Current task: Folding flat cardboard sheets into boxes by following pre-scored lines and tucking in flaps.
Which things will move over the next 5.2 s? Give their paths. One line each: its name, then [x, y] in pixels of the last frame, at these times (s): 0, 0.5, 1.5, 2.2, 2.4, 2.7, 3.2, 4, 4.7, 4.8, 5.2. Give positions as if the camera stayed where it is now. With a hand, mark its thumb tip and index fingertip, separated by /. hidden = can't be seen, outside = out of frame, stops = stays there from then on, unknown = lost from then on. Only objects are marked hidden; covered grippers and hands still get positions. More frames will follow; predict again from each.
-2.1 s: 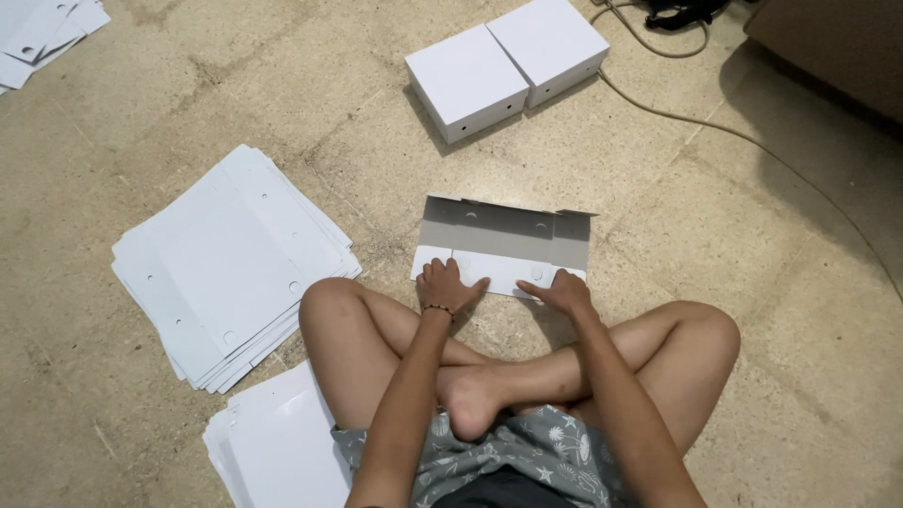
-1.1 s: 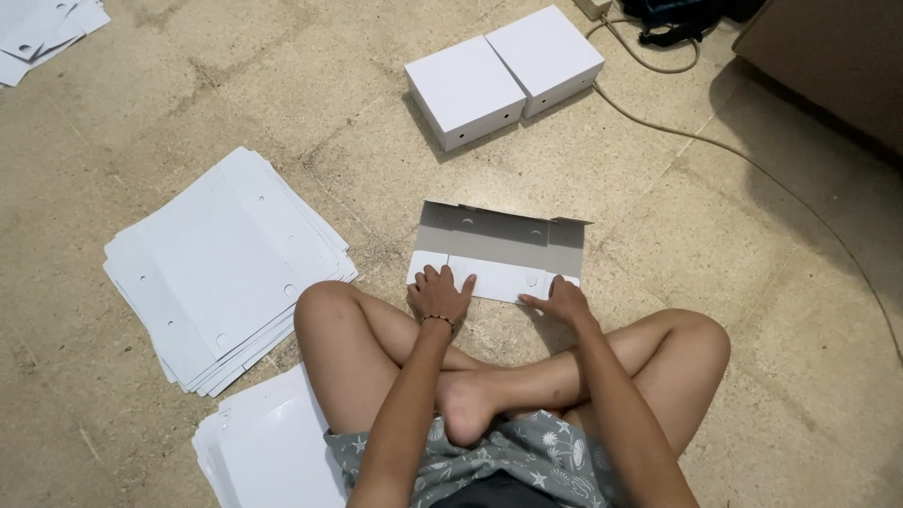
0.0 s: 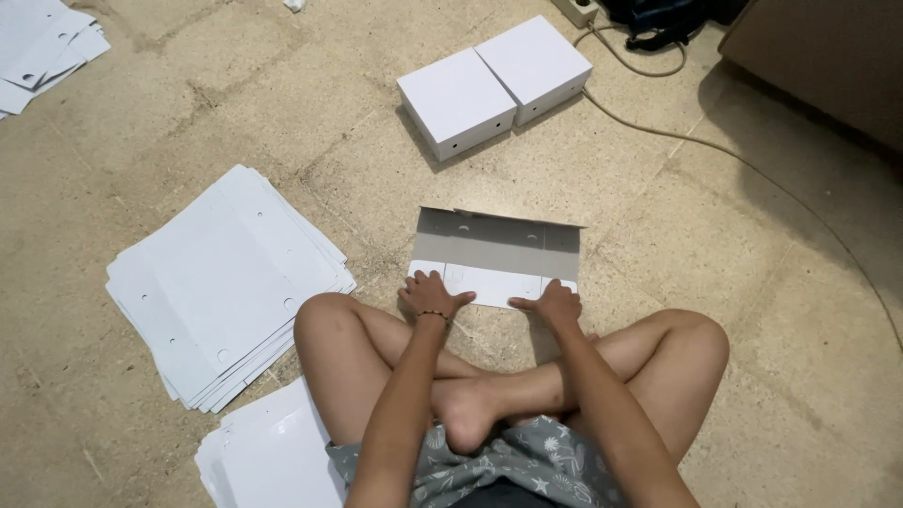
white and gray foldable cardboard box: [497, 260] [492, 257] [466, 245] [454, 246] [460, 247] [466, 248] stops
left hand: [474, 294]/[437, 285] [502, 312]/[486, 273] [405, 289]/[406, 271] [449, 322]/[434, 299] [441, 337]/[436, 297] [428, 335]/[434, 293] [432, 316]/[439, 298] [446, 297]/[435, 288] [450, 305]/[437, 302] [461, 304]/[447, 303] [476, 311]/[448, 309]
right hand: [511, 300]/[549, 299] [498, 297]/[498, 328] [529, 299]/[534, 264] [498, 316]/[484, 297] [497, 315]/[488, 286] [501, 339]/[509, 288] [510, 344]/[499, 294] [505, 296]/[520, 282] [510, 309]/[532, 303] [508, 304]/[526, 302] [493, 311]/[523, 297]

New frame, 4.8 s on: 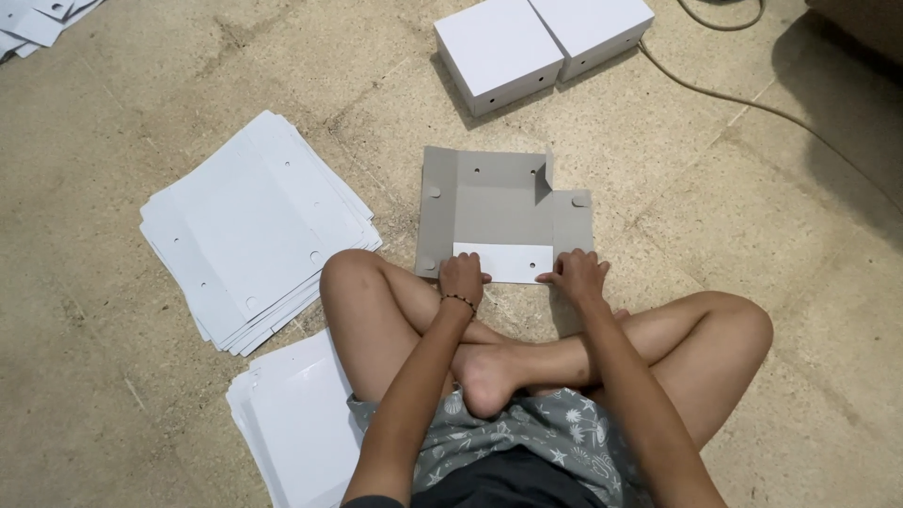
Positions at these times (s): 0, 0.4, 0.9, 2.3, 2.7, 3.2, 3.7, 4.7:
left hand: [489, 274]/[474, 272] [504, 283]/[476, 279] [508, 278]/[472, 277] [473, 266]/[464, 274] [452, 255]/[447, 265] [458, 245]/[419, 233] [466, 242]/[435, 222] [538, 269]/[530, 255]
right hand: [538, 278]/[557, 277] [522, 284]/[554, 271] [517, 274]/[550, 280] [537, 265]/[552, 276] [558, 257]/[562, 268] [581, 256]/[598, 263] [575, 271]/[580, 275] [541, 271]/[552, 253]

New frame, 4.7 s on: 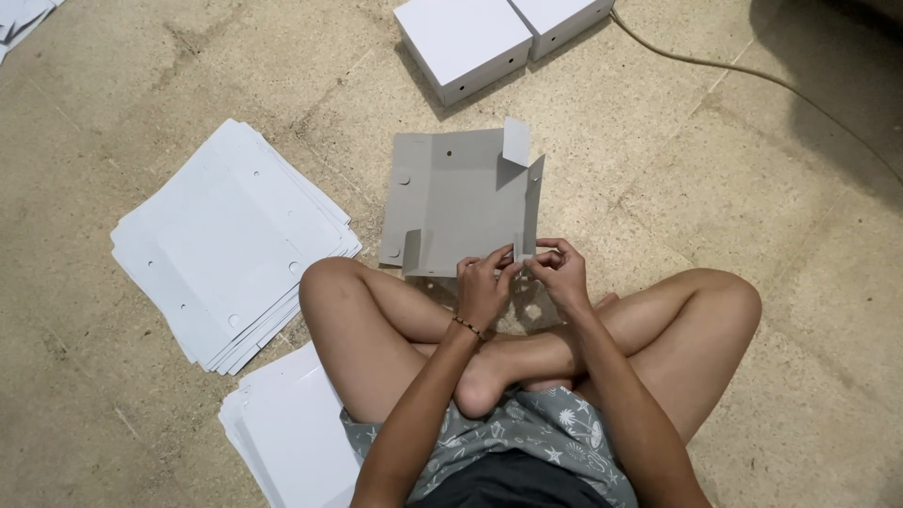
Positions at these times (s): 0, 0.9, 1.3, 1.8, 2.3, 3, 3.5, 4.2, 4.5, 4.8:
white and gray foldable cardboard box: [468, 205] [464, 211] [468, 210] [491, 218] [499, 208] stops
left hand: [520, 263]/[512, 248] [516, 269]/[510, 258] [497, 270]/[513, 250] [437, 266]/[420, 250] [472, 270]/[457, 259] [474, 272]/[459, 259] stops
right hand: [525, 263]/[535, 244] [531, 262]/[531, 254] [533, 257]/[538, 252] [497, 266]/[504, 255] [487, 279]/[484, 262] [485, 278]/[483, 265] stops

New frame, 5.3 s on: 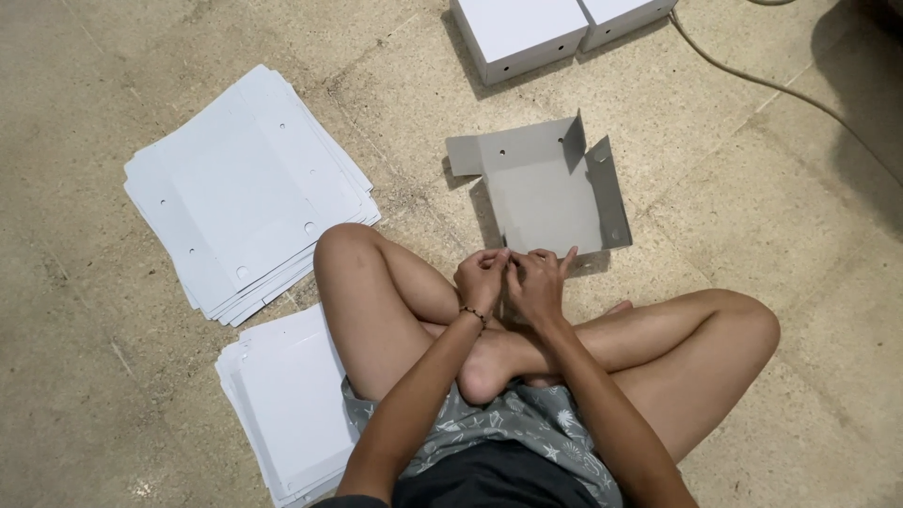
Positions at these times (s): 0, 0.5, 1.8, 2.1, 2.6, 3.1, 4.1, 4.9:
white and gray foldable cardboard box: [543, 195] [540, 203] [503, 162] [508, 173] [528, 175] [522, 167] [557, 200] [551, 208]
left hand: [505, 254]/[502, 255] [494, 250]/[483, 230] [471, 241]/[458, 198] [469, 230]/[446, 205] [457, 206]/[443, 179] [498, 210]/[468, 186] [507, 266]/[507, 250] [505, 264]/[504, 259]
right hand: [510, 267]/[510, 257] [602, 246]/[638, 217] [581, 187]/[620, 169] [579, 175]/[590, 180] [604, 187]/[614, 192] [538, 243]/[570, 204] [568, 286]/[562, 265] [565, 286]/[558, 271]

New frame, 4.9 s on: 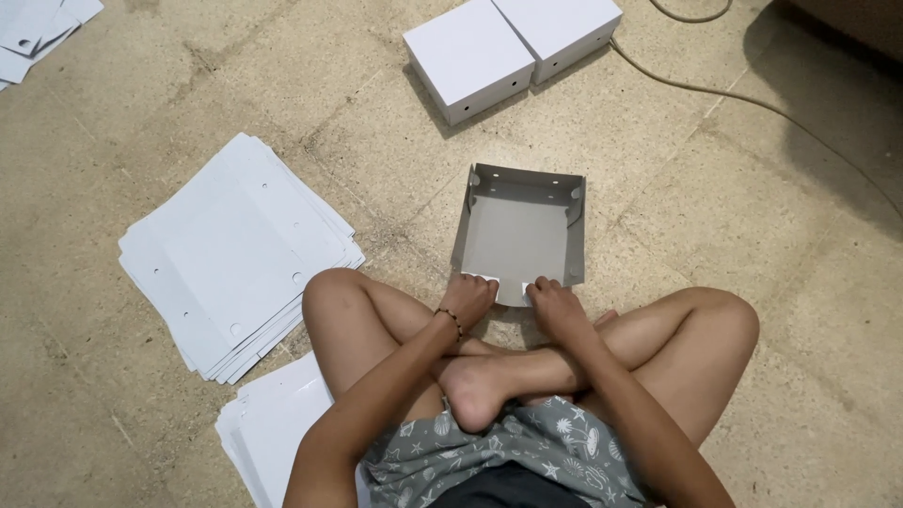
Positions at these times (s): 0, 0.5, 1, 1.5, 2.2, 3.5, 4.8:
white and gray foldable cardboard box: [519, 233] [523, 253] [520, 247] [525, 250] [523, 248] [509, 237] [476, 230]
left hand: [484, 291]/[482, 286] [500, 277]/[501, 270] [506, 308]/[494, 279] [514, 320]/[498, 285] [480, 201]/[461, 190] [472, 238]/[459, 226] [527, 287]/[518, 267]
right hand: [541, 305]/[534, 291] [549, 287]/[536, 258] [516, 328]/[524, 288] [527, 325]/[529, 293] [576, 213]/[575, 217] [579, 252]/[593, 253] [538, 271]/[536, 276]

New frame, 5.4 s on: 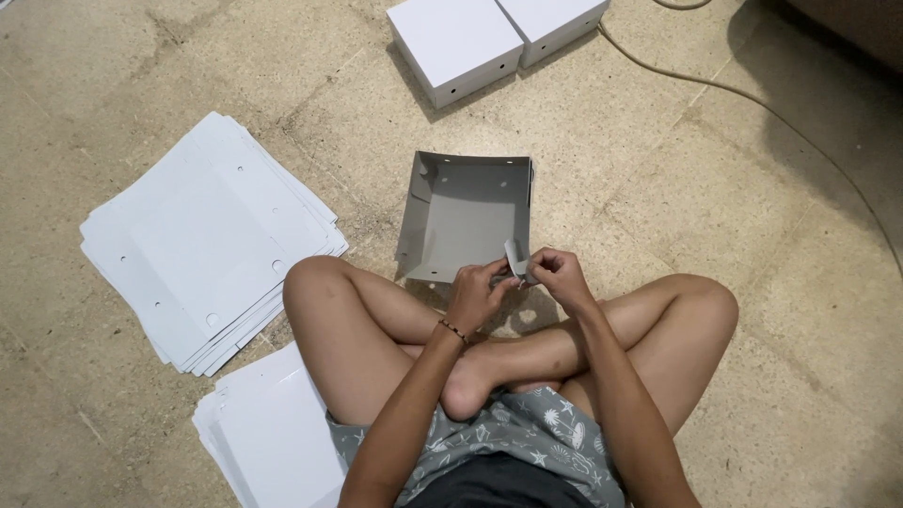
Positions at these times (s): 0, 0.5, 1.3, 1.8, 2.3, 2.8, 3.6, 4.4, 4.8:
white and gray foldable cardboard box: [466, 219] [466, 219] [468, 220] [462, 229] [484, 208] [505, 224] [502, 264] [489, 256] [488, 261]
left hand: [514, 280]/[506, 262] [514, 282]/[506, 263] [515, 287]/[508, 269] [516, 282]/[511, 265] [506, 281]/[510, 277] [486, 252]/[456, 217] [441, 265]/[438, 245] [563, 250]/[535, 203] [519, 203]/[523, 203]
right hand: [530, 271]/[530, 274] [529, 277]/[530, 276] [530, 283]/[533, 280] [524, 271]/[520, 274] [554, 253]/[554, 251] [553, 233]/[562, 239] [547, 243]/[574, 234] [538, 251]/[558, 223] [541, 252]/[556, 222]

